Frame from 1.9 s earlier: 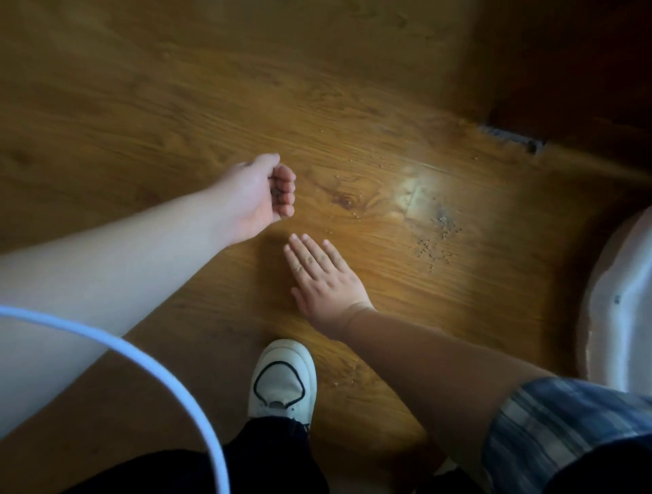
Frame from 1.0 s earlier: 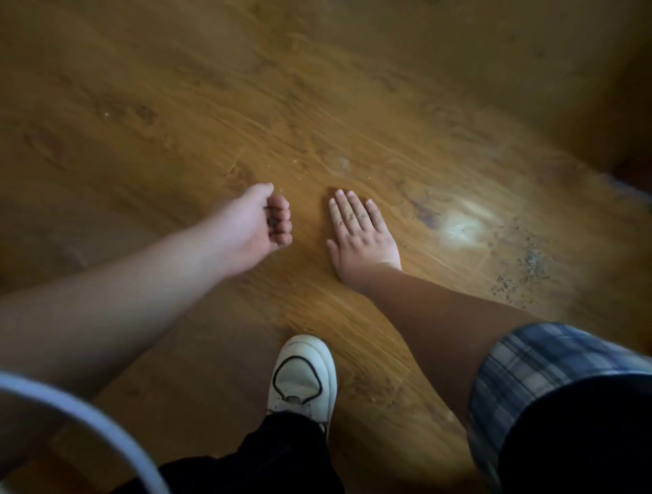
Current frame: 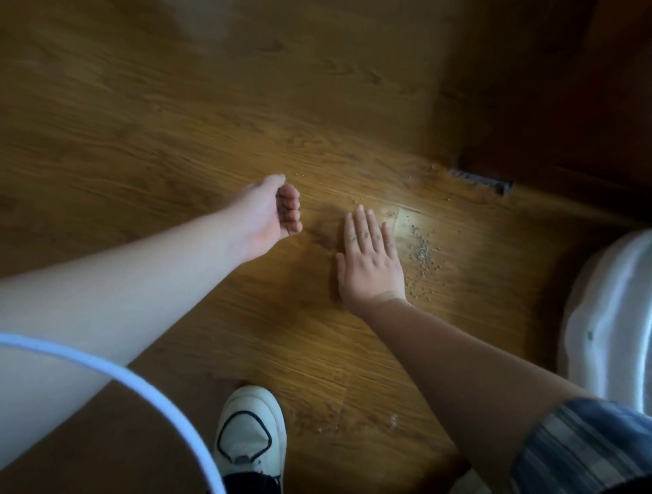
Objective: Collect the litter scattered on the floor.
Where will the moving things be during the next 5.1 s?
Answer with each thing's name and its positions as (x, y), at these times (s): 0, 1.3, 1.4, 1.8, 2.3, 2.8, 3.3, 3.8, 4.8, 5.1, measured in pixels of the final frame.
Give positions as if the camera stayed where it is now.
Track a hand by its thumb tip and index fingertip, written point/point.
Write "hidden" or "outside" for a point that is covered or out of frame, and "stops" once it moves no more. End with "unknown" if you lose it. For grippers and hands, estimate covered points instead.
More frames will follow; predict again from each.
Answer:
left hand: (284, 180)/(293, 196) (354, 156)/(366, 173) (370, 161)/(383, 178) (374, 170)/(386, 187) (400, 219)/(409, 236) (377, 229)/(386, 247) (380, 244)/(387, 260) (368, 229)/(375, 246) (350, 235)/(356, 252) (369, 242)/(374, 260)
right hand: (342, 250)/(356, 212) (389, 228)/(421, 200) (395, 240)/(427, 213) (439, 208)/(459, 176) (463, 281)/(467, 245) (437, 272)/(466, 245) (466, 328)/(499, 307) (469, 249)/(496, 223) (411, 270)/(447, 247) (366, 347)/(381, 307)

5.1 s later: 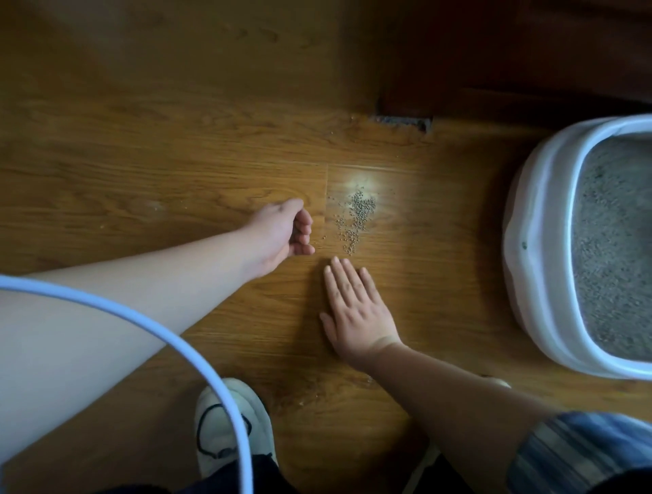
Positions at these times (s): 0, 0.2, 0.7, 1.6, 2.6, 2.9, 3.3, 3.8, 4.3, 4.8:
left hand: (301, 207)/(308, 223) (300, 211)/(307, 228) (284, 206)/(293, 221) (301, 205)/(309, 221) (306, 203)/(315, 222) (293, 203)/(304, 221) (287, 204)/(298, 219) (291, 205)/(302, 221) (303, 212)/(315, 227) (313, 218)/(328, 230)
right hand: (327, 312)/(334, 269) (324, 295)/(332, 254) (302, 323)/(303, 278) (338, 281)/(351, 240) (388, 227)/(397, 188) (356, 213)/(358, 176) (348, 220)/(345, 187) (357, 231)/(355, 197) (372, 236)/(353, 206) (366, 221)/(393, 216)

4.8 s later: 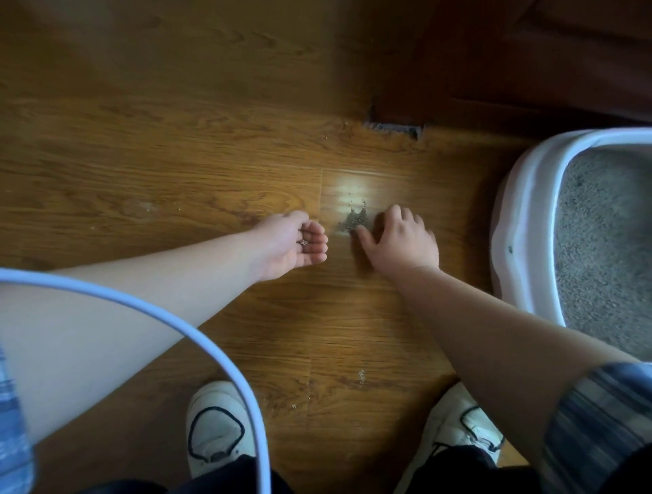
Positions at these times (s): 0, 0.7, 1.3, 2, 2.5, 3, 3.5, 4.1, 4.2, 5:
grey cat litter granules: (354, 219) (350, 216) (353, 217) (356, 219) (357, 221) hidden hidden (372, 226) (370, 226) (406, 216)
small bunch of grey litter granules: (304, 242) (296, 237) (296, 236) (292, 228) (289, 222) (313, 166) (317, 213) (334, 226) (328, 227) (304, 227)
left hand: (307, 222)/(322, 233) (294, 215)/(316, 226) (293, 214)/(318, 225) (297, 224)/(315, 227) (294, 207)/(312, 215) (313, 145)/(344, 146) (315, 185)/(345, 183) (333, 203)/(363, 202) (326, 204)/(357, 203) (293, 209)/(327, 206)
right hand: (360, 225)/(385, 220) (361, 220)/(363, 214) (349, 212)/(353, 221) (298, 236)/(297, 229) (386, 233)/(359, 213) (366, 228)/(323, 209) (387, 229)/(357, 203) (369, 228)/(351, 219) (369, 229)/(351, 225) (370, 180)/(365, 179)

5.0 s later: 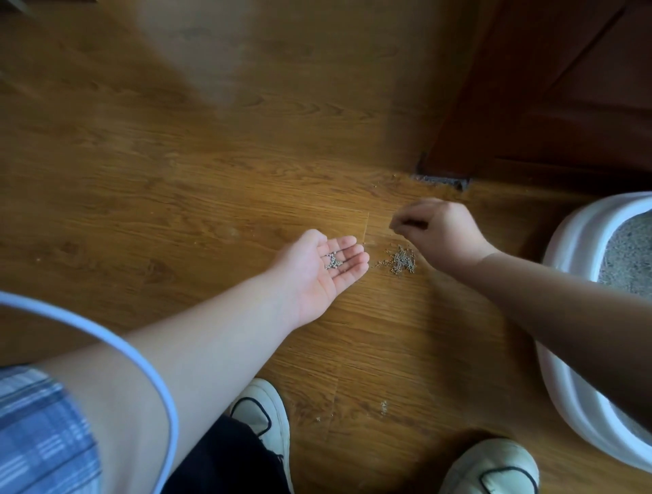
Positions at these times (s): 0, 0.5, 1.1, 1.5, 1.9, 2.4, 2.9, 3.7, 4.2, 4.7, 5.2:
small bunch of grey litter granules: (333, 261) (331, 265) (329, 269) (360, 308) (348, 324) (361, 301) (369, 300) (363, 295) (365, 294) (368, 293) (371, 292)
left hand: (326, 246)/(354, 247) (350, 250)/(375, 244) (329, 248)/(340, 255) (359, 294)/(365, 297) (346, 311)/(351, 311) (357, 289)/(369, 288) (365, 288)/(378, 285) (357, 284)/(375, 278) (396, 291)/(421, 288) (386, 285)/(403, 284) (365, 281)/(380, 279)
right hand: (398, 227)/(393, 227) (357, 278)/(349, 282) (406, 251)/(375, 243) (439, 262)/(419, 241) (410, 269)/(383, 242) (413, 269)/(421, 256) (391, 263)/(402, 255) (391, 261)/(398, 262) (403, 307)/(401, 306) (383, 297)/(388, 302) (410, 274)/(420, 285)

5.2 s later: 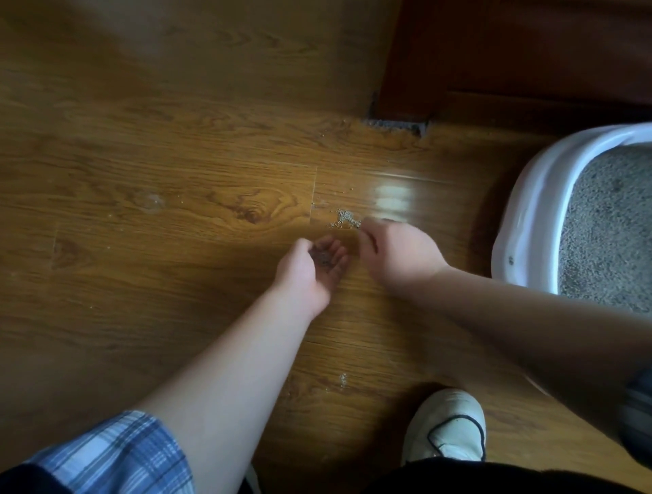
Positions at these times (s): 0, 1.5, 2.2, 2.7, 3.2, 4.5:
grey cat litter granules: (347, 219) (341, 216) (350, 214) (350, 214) (350, 213) (342, 207)
small bunch of grey litter granules: (322, 259) (301, 266) (309, 264) (314, 262) (296, 254) (303, 263)
left hand: (315, 246)/(331, 242) (298, 254)/(311, 248) (337, 250)/(350, 241) (312, 251)/(322, 247) (294, 242)/(303, 238) (300, 253)/(314, 245)
right hand: (363, 235)/(374, 246) (343, 218)/(357, 217) (343, 260)/(333, 242) (357, 221)/(361, 238) (362, 219)/(363, 223) (352, 200)/(356, 207)

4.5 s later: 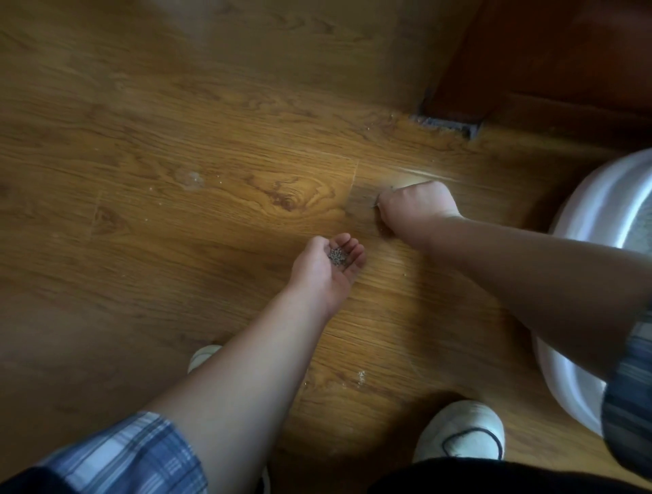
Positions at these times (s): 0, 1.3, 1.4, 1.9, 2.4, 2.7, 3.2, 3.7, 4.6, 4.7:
small bunch of grey litter granules: (336, 256) (341, 249) (341, 250) (327, 251) (329, 251) (323, 252) (326, 252) stops
left hand: (334, 246)/(350, 239) (340, 238)/(355, 233) (338, 239)/(354, 233) (323, 237)/(340, 233) (328, 236)/(341, 233) (321, 238)/(333, 234) (323, 239)/(338, 234) stops
right hand: (391, 198)/(393, 205) (420, 279)/(407, 292) (416, 286)/(403, 299) (397, 223)/(381, 234) (403, 212)/(390, 229) (417, 182)/(404, 191) (401, 230)/(371, 197) (387, 243)/(371, 212) (356, 244)/(342, 213) (366, 245)/(352, 214)

